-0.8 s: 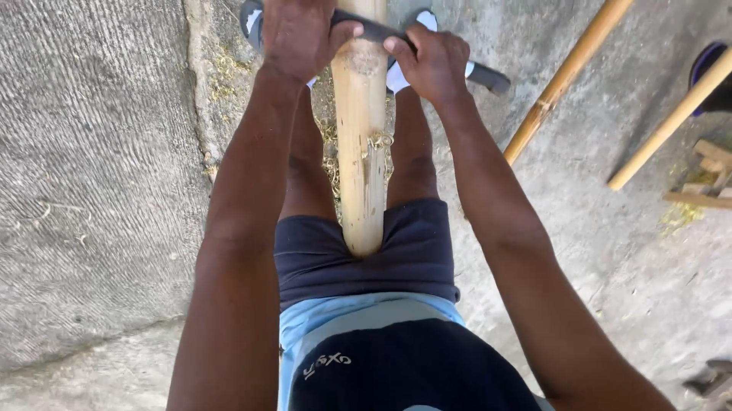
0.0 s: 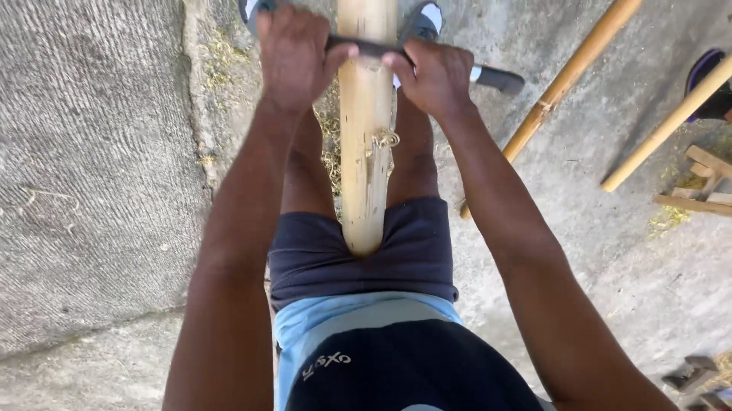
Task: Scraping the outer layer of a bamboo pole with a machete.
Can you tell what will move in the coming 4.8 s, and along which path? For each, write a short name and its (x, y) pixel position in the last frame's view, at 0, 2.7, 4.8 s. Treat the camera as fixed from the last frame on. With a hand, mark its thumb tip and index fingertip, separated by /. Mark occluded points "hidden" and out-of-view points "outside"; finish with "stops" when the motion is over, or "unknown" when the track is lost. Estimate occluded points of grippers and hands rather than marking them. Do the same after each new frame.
dark machete with black handle: (395, 55) (397, 31) (395, 58)
left hand: (353, 47)/(324, 29) (358, 22)/(350, 12) unknown
right hand: (384, 49)/(413, 56) (398, 47)/(419, 61) (395, 67)/(412, 62)

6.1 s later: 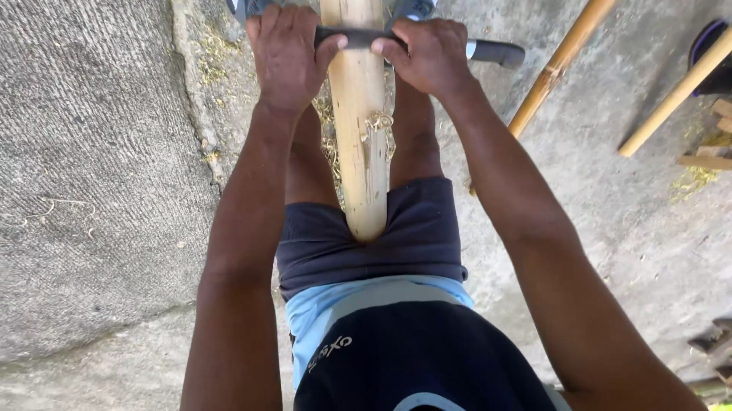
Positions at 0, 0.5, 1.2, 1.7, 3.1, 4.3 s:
dark machete with black handle: (389, 42) (383, 72) (368, 83) (361, 45) (355, 56) (364, 79)
left hand: (346, 42)/(314, 30) (316, 73)/(308, 50) (306, 62)/(291, 65) (305, 68)/(282, 54) (304, 52)/(275, 52) (305, 50)/(285, 52)
right hand: (372, 46)/(403, 47) (396, 82)/(394, 52) (425, 76)/(441, 79) (425, 76)/(433, 68) (419, 80)/(432, 75) (421, 81)/(428, 79)

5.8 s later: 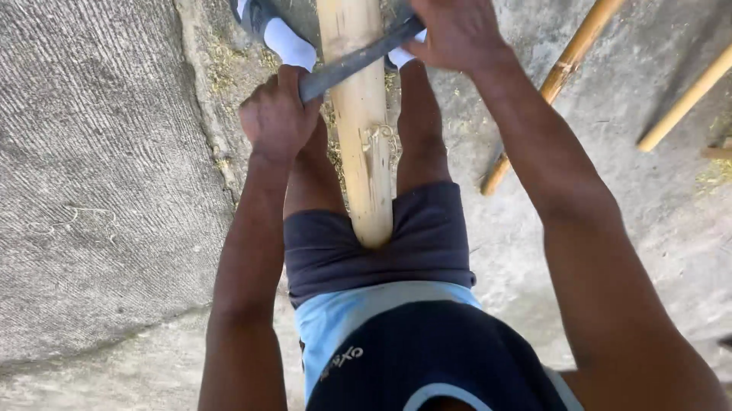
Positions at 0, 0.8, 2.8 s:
dark machete with black handle: (360, 58) (380, 58) (377, 58)
left hand: (318, 97)/(300, 86) (352, 34)/(321, 6) unknown
right hand: (414, 51)/(424, 28) (398, 78)/(415, 89) (386, 69)/(416, 74)

